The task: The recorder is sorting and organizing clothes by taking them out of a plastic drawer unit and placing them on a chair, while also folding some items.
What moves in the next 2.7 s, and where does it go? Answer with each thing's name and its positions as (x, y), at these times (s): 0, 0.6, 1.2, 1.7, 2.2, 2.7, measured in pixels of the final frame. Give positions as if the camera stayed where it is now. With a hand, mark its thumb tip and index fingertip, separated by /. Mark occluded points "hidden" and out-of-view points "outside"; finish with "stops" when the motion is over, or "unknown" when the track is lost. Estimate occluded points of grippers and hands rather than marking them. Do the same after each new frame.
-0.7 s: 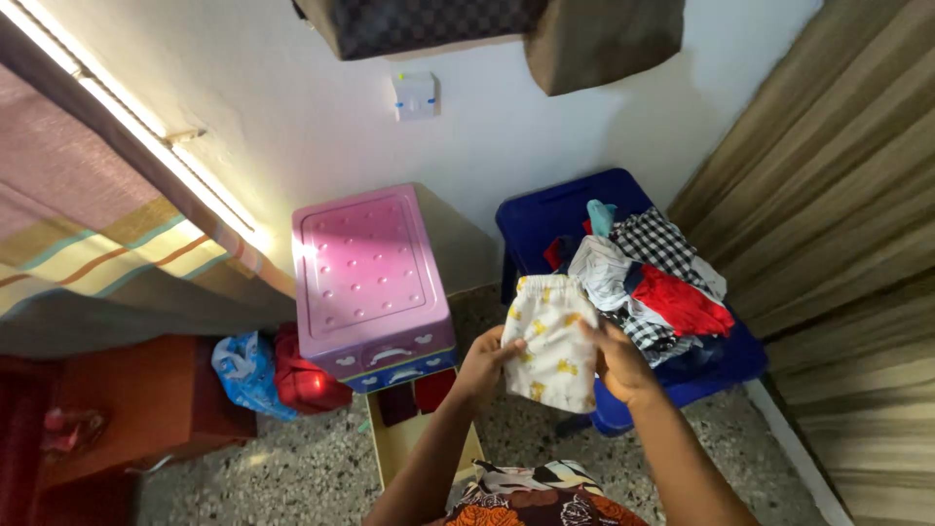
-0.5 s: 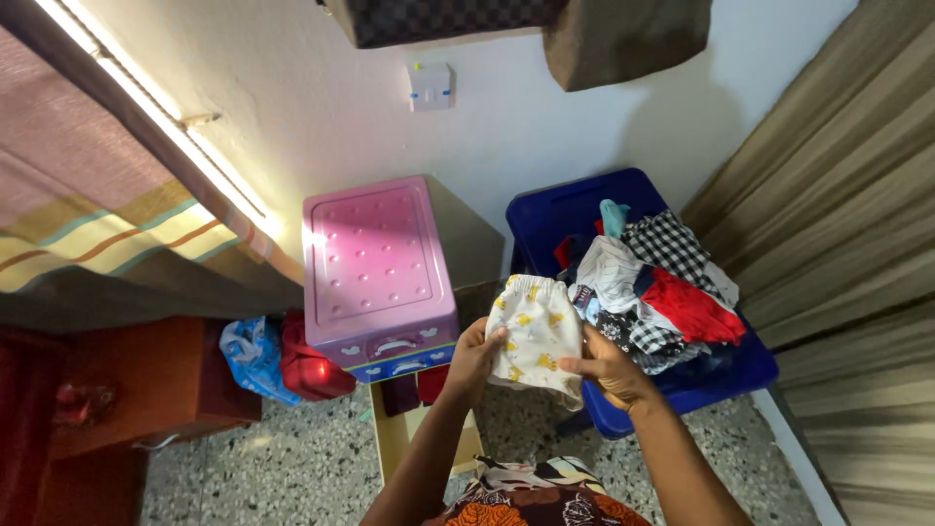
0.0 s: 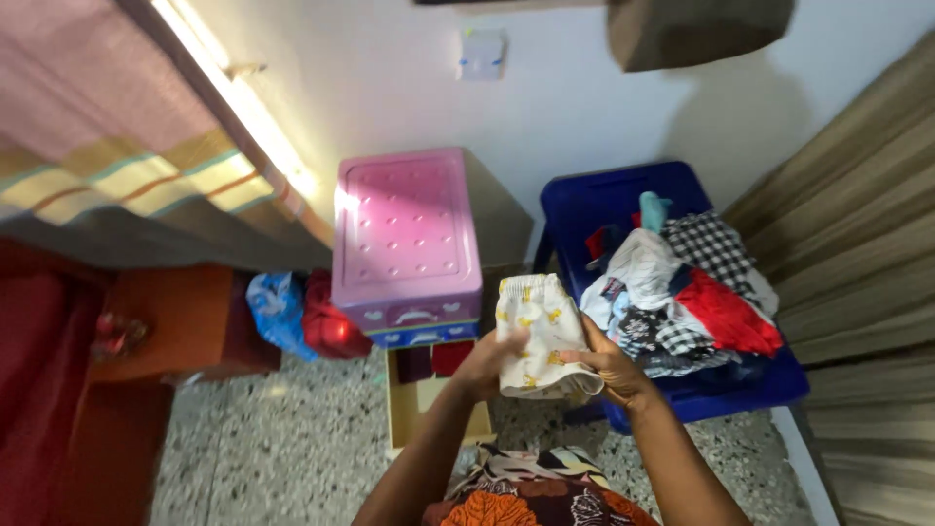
white shorts with yellow print: (541, 338) (506, 406) (457, 420) (432, 356) hidden hidden
left hand: (516, 328)/(538, 326) (491, 407)/(488, 393) (441, 432)/(427, 413) (418, 370)/(424, 348) (434, 352)/(428, 347) (433, 365)/(428, 351)
right hand: (562, 355)/(559, 310) (517, 414)/(516, 385) (470, 414)/(470, 392) (448, 363)/(440, 339) (438, 362)/(441, 350) (451, 370)/(449, 355)

